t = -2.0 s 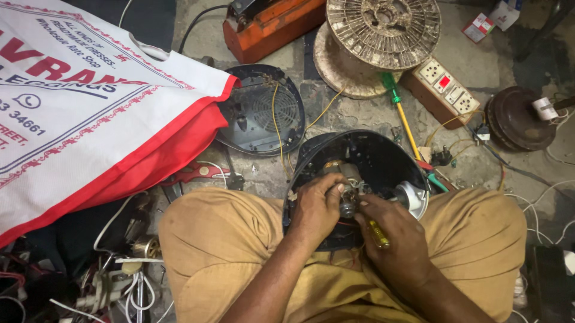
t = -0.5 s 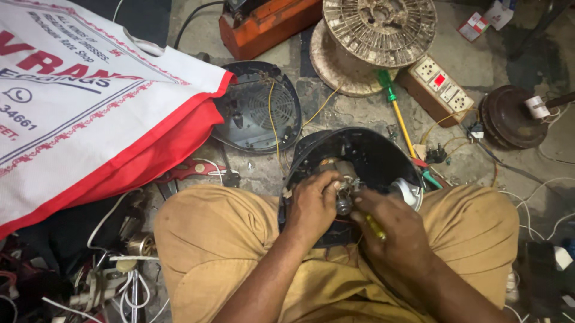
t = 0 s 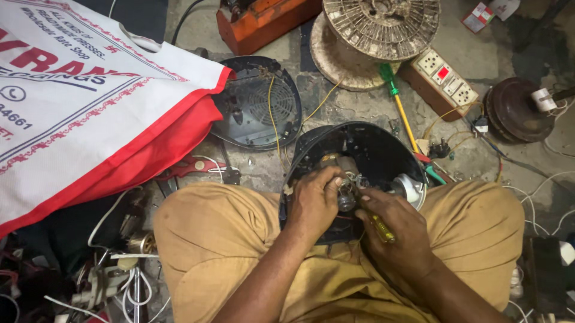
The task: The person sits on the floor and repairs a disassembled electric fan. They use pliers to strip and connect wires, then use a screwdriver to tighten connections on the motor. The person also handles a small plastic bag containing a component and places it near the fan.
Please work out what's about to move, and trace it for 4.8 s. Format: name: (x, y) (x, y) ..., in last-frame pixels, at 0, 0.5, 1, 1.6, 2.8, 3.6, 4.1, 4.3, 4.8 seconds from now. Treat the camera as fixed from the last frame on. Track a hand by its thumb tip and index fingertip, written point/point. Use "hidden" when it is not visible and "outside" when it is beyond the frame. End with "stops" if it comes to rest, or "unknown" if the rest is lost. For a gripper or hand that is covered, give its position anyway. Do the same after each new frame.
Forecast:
small yellow-handled screwdriver: (379, 226) (384, 203) (381, 217) (378, 218) (355, 228) (405, 200) (399, 205) (416, 199) (410, 197)
left hand: (337, 179)/(341, 175) (337, 180)/(340, 174) (336, 179)/(340, 174) (337, 180)/(340, 175) (339, 182)/(341, 176) (332, 192)/(346, 175) stops
right hand: (359, 216)/(365, 203) (361, 200)/(365, 188) (362, 207)/(367, 195) (359, 206)/(365, 196) (353, 233)/(350, 205) (383, 194)/(384, 184) (379, 201)/(377, 198) (393, 194)/(393, 190) (379, 196)/(377, 192)

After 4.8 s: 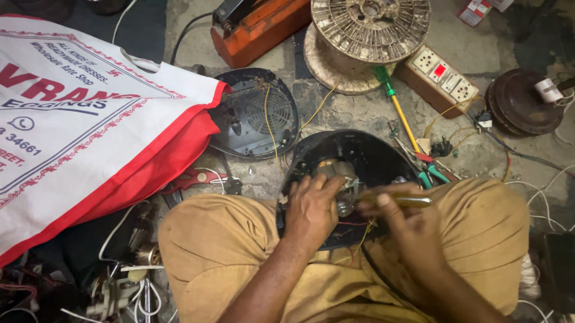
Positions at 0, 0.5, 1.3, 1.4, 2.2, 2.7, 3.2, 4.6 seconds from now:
small yellow-handled screwdriver: (404, 200) (383, 195) (368, 193) (373, 191) (387, 211) (380, 212) (378, 215) (393, 202)
left hand: (328, 201)/(342, 179) (328, 195)/(337, 178) (332, 187)/(335, 180) (331, 186)/(335, 180) (330, 187)/(333, 180) (329, 188)/(333, 181) (329, 188)/(334, 181) (328, 192)/(336, 181)
right hand: (373, 200)/(372, 197) (368, 201)/(361, 191) (352, 199)/(346, 196) (360, 199)/(351, 195) (363, 203)/(367, 190) (357, 204)/(358, 192) (355, 206)/(354, 193) (366, 200)/(364, 190)

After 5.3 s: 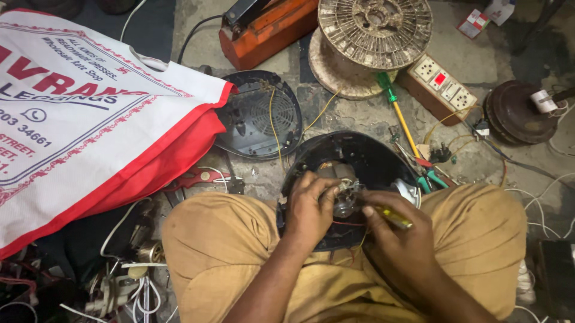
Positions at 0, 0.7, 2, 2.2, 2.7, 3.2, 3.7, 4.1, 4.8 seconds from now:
black plastic housing with motor: (349, 186) (352, 185) (351, 188) (350, 188) (352, 194) stops
small yellow-handled screwdriver: (392, 216) (376, 215) (361, 201) (361, 200) (364, 203) (451, 211) (441, 189) (438, 193) (441, 195)
left hand: (334, 190)/(336, 182) (339, 186)/(338, 183) (334, 187)/(332, 185) (335, 187)/(333, 185) (341, 187)/(339, 185) (337, 196)/(328, 188) (336, 204)/(331, 196) (336, 200)/(331, 187) (359, 202)/(363, 185)
right hand: (366, 210)/(364, 197) (351, 221)/(348, 213) (353, 216)/(348, 195) (354, 216)/(349, 194) (359, 217)/(351, 196) (425, 212)/(426, 202) (415, 192)/(421, 179) (414, 193)/(419, 182) (417, 196)/(420, 184)

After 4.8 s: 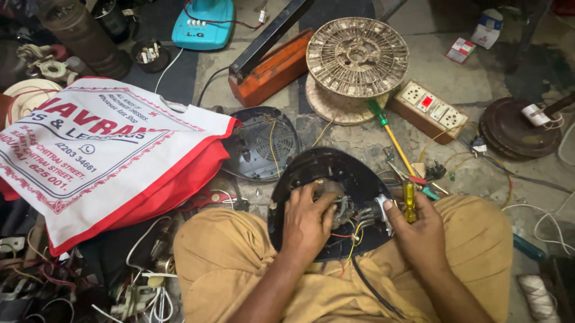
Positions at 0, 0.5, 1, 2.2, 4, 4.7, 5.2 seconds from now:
black plastic housing with motor: (331, 203) (329, 204) (329, 202) (346, 155) (321, 128) stops
left hand: (331, 209)/(334, 194) (329, 209)/(333, 197) (310, 226)/(310, 202) (291, 145)/(288, 138) (248, 190)/(238, 174) outside outside
right hand: (387, 204)/(391, 194) (385, 205)/(390, 193) (385, 203)/(389, 194) (420, 152)/(418, 150) (217, 221)/(212, 207) (290, 194)/(290, 172) (323, 178)/(331, 156)

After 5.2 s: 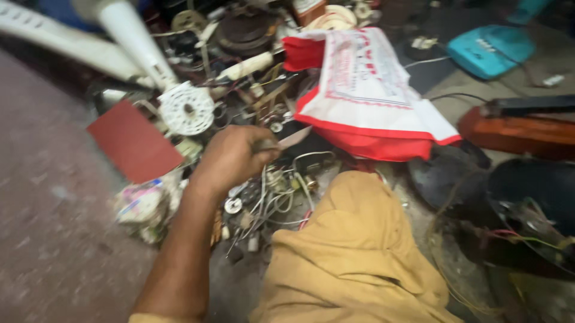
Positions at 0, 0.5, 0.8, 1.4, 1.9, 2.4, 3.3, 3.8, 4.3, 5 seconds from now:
clear plastic packet with red label: (289, 140) (530, 279) (527, 281) (519, 284) (494, 291) (498, 291) (476, 280) (468, 275) (463, 273) hidden
thin white cable tie: hidden hidden hidden hidden hidden hidden hidden (475, 267) (458, 229) hidden
left hand: (269, 160)/(271, 150) (465, 270)/(496, 267) (462, 246)/(466, 230) (461, 239)/(461, 233) (443, 235)/(447, 234) (480, 285)/(491, 274) (469, 264)/(471, 262) (463, 256)/(463, 258) (428, 212)/(428, 213) (263, 165)/(263, 157)
right hand: (501, 248)/(523, 241) (556, 304)/(547, 281) (558, 306)/(554, 284) outside outside outside/(561, 315) outside/(532, 312) outside/(531, 310) outside/(527, 309) (431, 278)/(424, 263)

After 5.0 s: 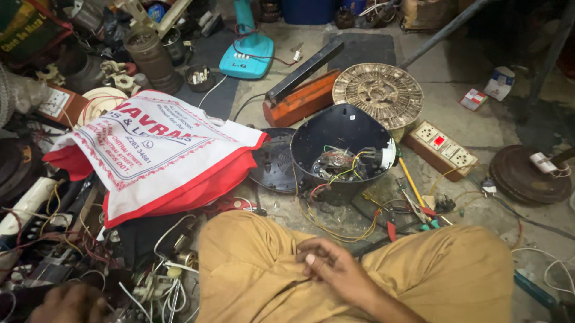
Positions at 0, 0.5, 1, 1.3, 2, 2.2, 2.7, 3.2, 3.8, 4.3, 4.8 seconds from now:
black plastic housing with motor: (343, 151) (343, 151) (340, 150) (346, 181) (360, 211) (361, 212) (359, 211) (361, 210) (361, 211) (353, 213) (355, 211)
thin white cable tie: hidden hidden (438, 198) (435, 201) (352, 203) (351, 198) (344, 214) (344, 218) (496, 201) hidden hidden
left hand: (108, 290)/(103, 281) (334, 206)/(330, 198) (296, 165)/(289, 148) (302, 211)/(288, 187) (312, 240)/(302, 214) (310, 243)/(301, 215) (310, 243)/(300, 214) (311, 244)/(299, 215) (311, 242)/(299, 215) (313, 240)/(300, 212) (337, 232)/(345, 219)
right hand: (307, 256)/(298, 247) (358, 233)/(348, 228) (441, 214)/(428, 214) (431, 211)/(426, 209) (359, 213)/(361, 194) (356, 215)/(360, 200) (341, 223)/(355, 221) (340, 226)/(349, 220) (466, 214)/(477, 211) (402, 222)/(396, 214) (392, 237)/(385, 233)

